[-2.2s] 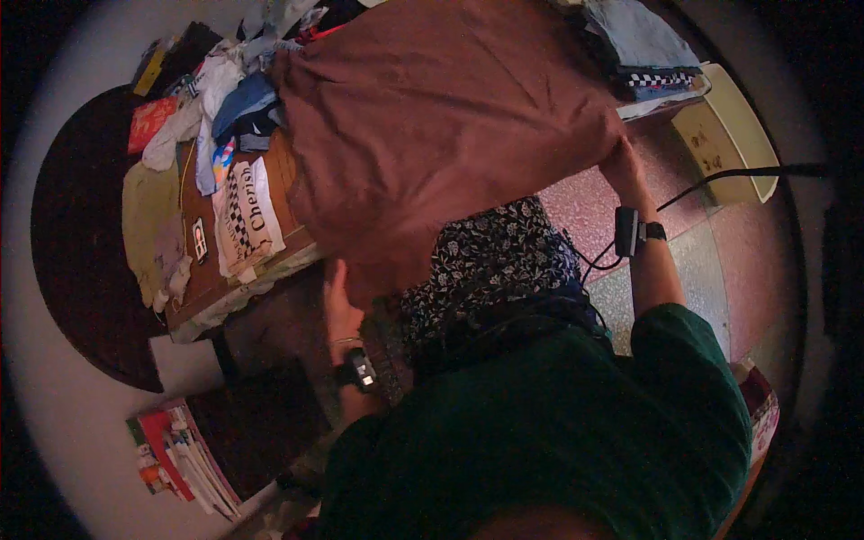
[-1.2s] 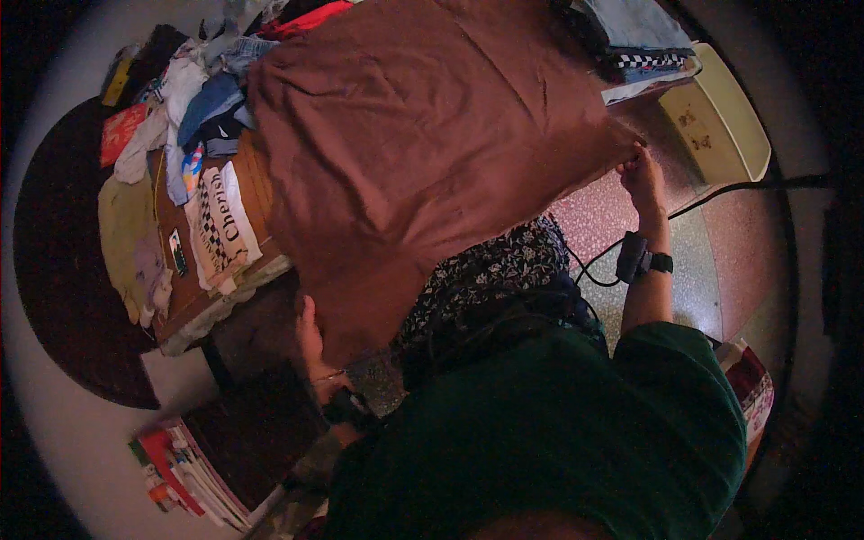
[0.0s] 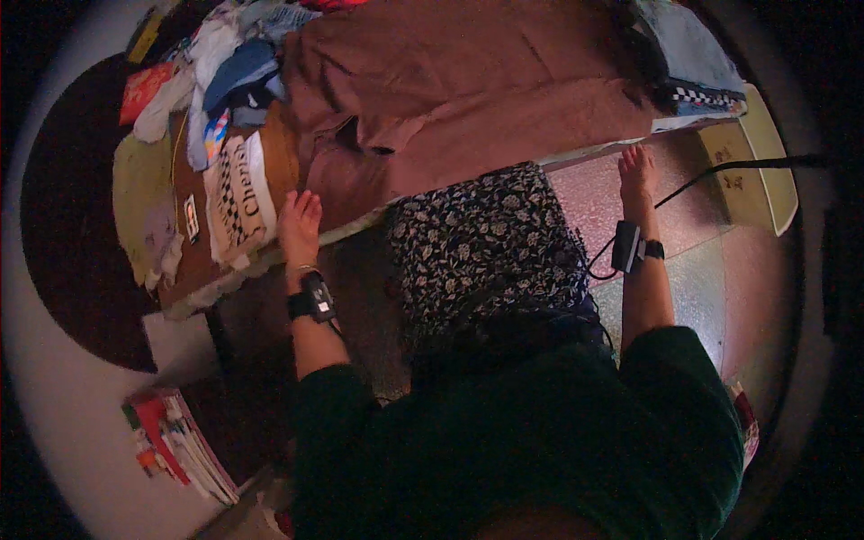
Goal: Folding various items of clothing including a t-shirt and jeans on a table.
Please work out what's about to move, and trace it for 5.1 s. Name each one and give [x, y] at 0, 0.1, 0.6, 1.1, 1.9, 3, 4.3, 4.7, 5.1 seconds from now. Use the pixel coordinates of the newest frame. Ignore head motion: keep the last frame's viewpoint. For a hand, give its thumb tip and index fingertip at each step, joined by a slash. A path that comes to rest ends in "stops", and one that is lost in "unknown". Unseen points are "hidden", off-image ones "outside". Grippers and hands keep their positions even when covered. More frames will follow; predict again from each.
brown t-shirt: [452, 88] [452, 88] [459, 78] [449, 83] [428, 90] [426, 88] [443, 80] stops
left hand: [287, 196]/[298, 192] [294, 222]/[296, 221] [312, 212]/[321, 218] [302, 216]/[302, 218] [319, 211]/[306, 211] [330, 141]/[368, 142] [387, 157]/[369, 135] [405, 159]/[364, 132] unknown
right hand: [634, 145]/[638, 139] [625, 150]/[623, 146] [628, 130]/[620, 124] [615, 137]/[623, 117] [614, 96]/[617, 81] [407, 131]/[400, 128] [425, 154]/[409, 130] [431, 168]/[419, 133] [495, 132]/[493, 97]

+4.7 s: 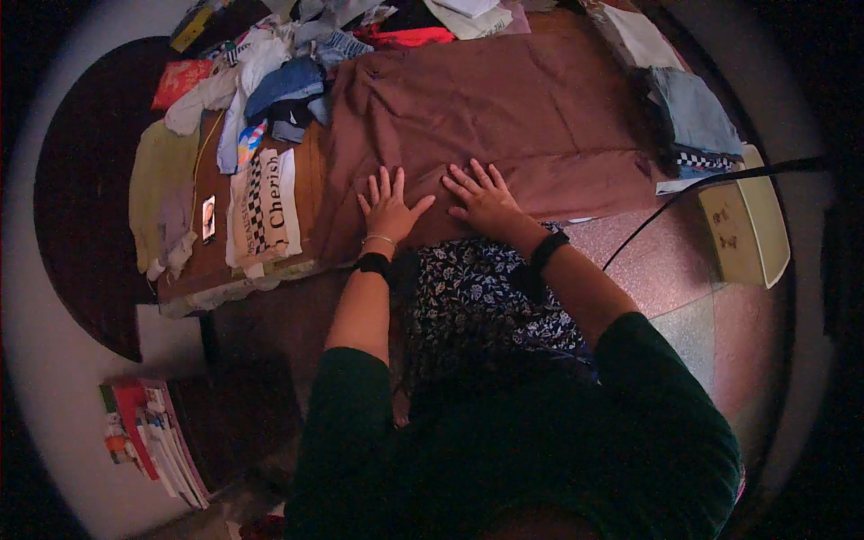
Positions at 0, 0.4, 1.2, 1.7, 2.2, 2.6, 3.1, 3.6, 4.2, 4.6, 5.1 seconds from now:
brown t-shirt: [486, 132] [486, 132] [486, 132] [486, 132] [486, 132] [460, 125] [461, 129] [462, 132] [492, 148] [493, 158] [501, 157]
right hand: [454, 211]/[448, 178] [516, 185]/[518, 153] [600, 150]/[616, 133] [604, 133]/[620, 123] [528, 53]/[532, 39] [531, 51]/[519, 36] [520, 50]/[516, 41] [543, 42]/[539, 36] [612, 70]/[611, 63] [619, 136]/[616, 119] [638, 124]/[631, 110]

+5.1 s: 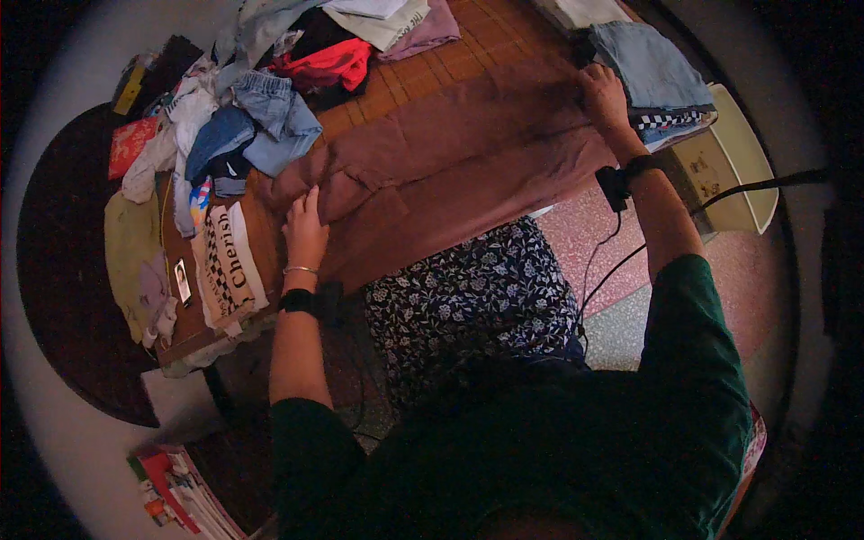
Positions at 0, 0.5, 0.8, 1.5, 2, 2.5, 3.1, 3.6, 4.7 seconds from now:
brown t-shirt: [439, 169] [426, 172] [419, 182] [418, 182] [423, 184] [419, 189] [408, 184] [420, 183] [413, 193]
left hand: [322, 225]/[315, 188] [318, 227]/[301, 199] [299, 220]/[284, 212] [267, 199]/[252, 199] [274, 191]/[271, 188] [265, 191]/[254, 199] [313, 236]/[285, 224] [296, 223]/[290, 226] [305, 242]/[299, 233]
right hand: [589, 91]/[578, 77] [479, 159]/[473, 134] [463, 173]/[460, 144] [463, 172]/[459, 144] [469, 174]/[464, 146] [469, 175]/[464, 146] [462, 169]/[460, 143] [368, 175]/[371, 154] [375, 195]/[372, 182]

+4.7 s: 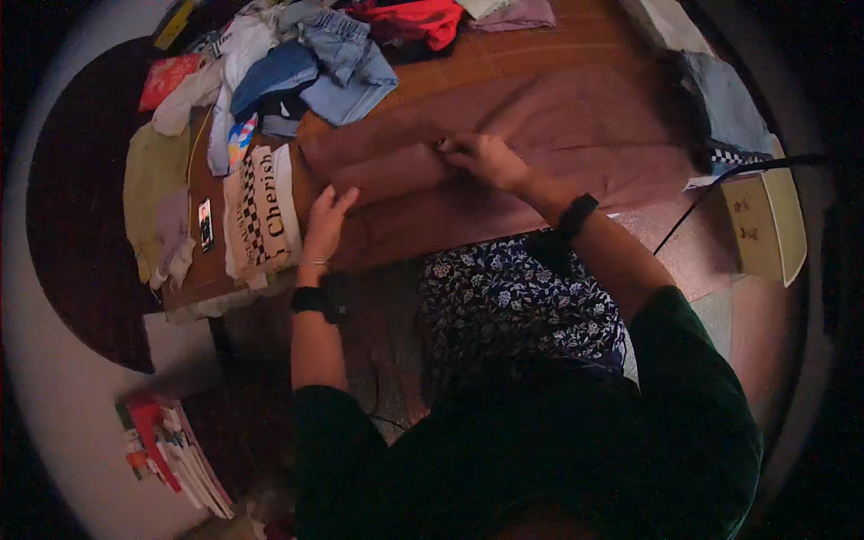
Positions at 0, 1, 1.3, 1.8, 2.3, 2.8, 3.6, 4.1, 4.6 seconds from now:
brown t-shirt: [486, 165] [514, 148] [514, 148] [523, 153] [514, 153] [511, 146] [503, 152] [495, 156] [503, 153]
left hand: [357, 197]/[350, 186] [408, 145]/[386, 126] [412, 154]/[389, 133] [469, 151]/[443, 127] [526, 136]/[489, 111] [569, 149]/[546, 120] [568, 147]/[545, 118] [571, 144]/[546, 116] [601, 136]/[579, 110]
right hand: [449, 159]/[444, 144] [528, 102]/[528, 82] [622, 115]/[629, 99] [659, 139]/[673, 142] [652, 124]/[665, 132] [646, 124]/[662, 126] [645, 134]/[663, 137] [637, 128]/[655, 135] [655, 127]/[656, 127]

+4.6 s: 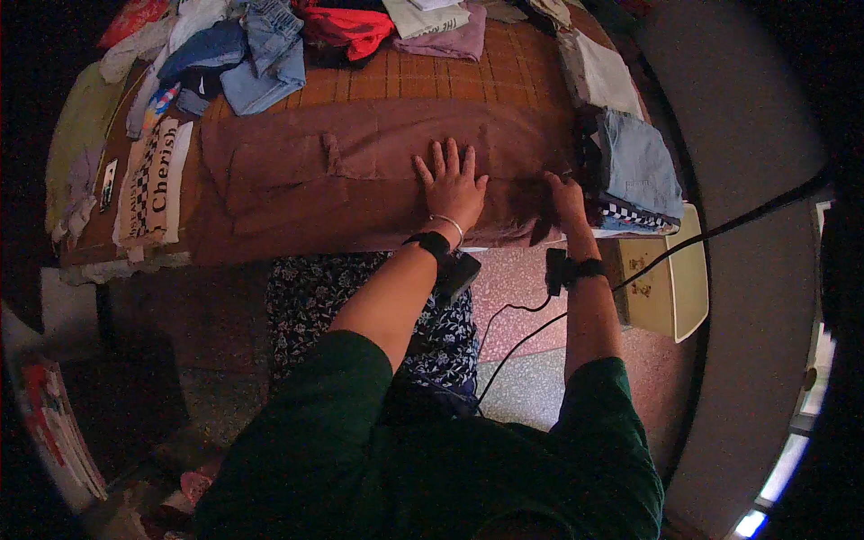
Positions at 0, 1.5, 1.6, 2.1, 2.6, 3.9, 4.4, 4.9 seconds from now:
brown t-shirt: [385, 178] [327, 178] [324, 180] [339, 174] [338, 171] [346, 180] stops
left hand: [483, 176]/[468, 147] [415, 179]/[428, 170] [409, 189]/[419, 176] [345, 161]/[336, 166] [385, 133]/[355, 122] [375, 114]/[364, 118] [363, 116]/[354, 121] [391, 135]/[375, 103]
right hand: [549, 177]/[552, 177] [369, 149]/[375, 140] [383, 139]/[377, 139] [427, 198]/[433, 169] [425, 202]/[432, 172] [439, 97]/[443, 88] [430, 106]/[437, 97] [418, 174]/[420, 139]

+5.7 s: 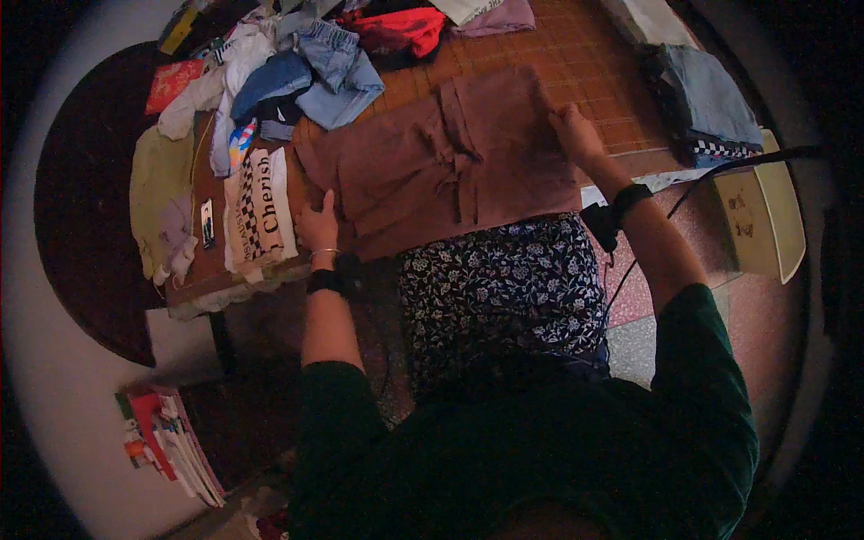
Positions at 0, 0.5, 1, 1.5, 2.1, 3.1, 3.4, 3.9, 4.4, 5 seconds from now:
brown t-shirt: [439, 162] [465, 139] [473, 144] [471, 139] [465, 143] [465, 143] [464, 146] [464, 150] [479, 151] [501, 145]
left hand: [330, 195]/[307, 205] [348, 161]/[327, 160] [396, 180]/[373, 168] [525, 170]/[511, 183] [491, 188]/[487, 199] [362, 182]/[347, 197] [368, 186]/[355, 191] [370, 203]/[360, 191] [379, 176]/[369, 158] [412, 138]/[418, 133]
right hand: [551, 118]/[563, 113] [572, 90]/[581, 84] [564, 179]/[559, 150] [605, 168]/[600, 147] [570, 166]/[569, 145] [376, 167]/[377, 145] [382, 168]/[383, 148] [374, 185]/[375, 165] [405, 146]/[396, 146] [461, 168]/[435, 169]

